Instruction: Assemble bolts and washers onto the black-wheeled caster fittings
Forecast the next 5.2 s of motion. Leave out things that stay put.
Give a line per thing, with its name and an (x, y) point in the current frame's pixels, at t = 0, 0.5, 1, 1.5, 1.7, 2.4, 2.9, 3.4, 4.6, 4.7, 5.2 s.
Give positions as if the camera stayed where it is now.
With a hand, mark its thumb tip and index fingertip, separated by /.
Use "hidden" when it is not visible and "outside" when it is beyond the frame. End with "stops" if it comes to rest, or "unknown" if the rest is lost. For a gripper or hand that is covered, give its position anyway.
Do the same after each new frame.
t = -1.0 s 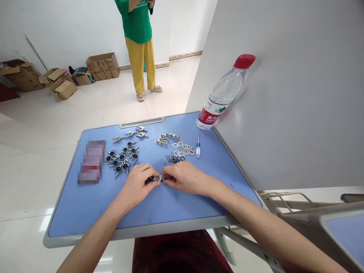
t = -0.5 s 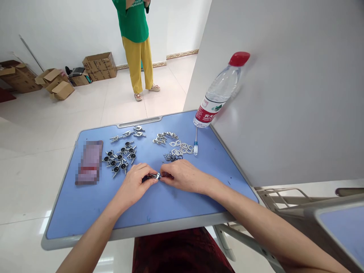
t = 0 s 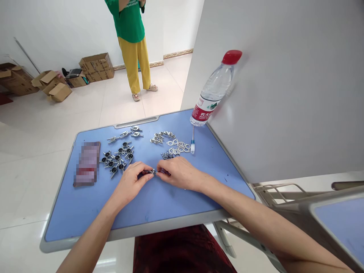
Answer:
small purple-handled screwdriver: (164, 172) (164, 170) (160, 161) (160, 161) (160, 161) (157, 164) (157, 167) (155, 166) (154, 164) (155, 164) (157, 167)
right hand: (158, 173)/(159, 173) (159, 173)/(159, 173) (162, 159)/(154, 155) (160, 161)/(151, 158) (160, 161)/(151, 158) (155, 163)/(148, 159) (151, 167)/(146, 162) (152, 167)/(144, 161) (155, 163)/(145, 159) (155, 163)/(146, 161) (157, 165)/(148, 160)

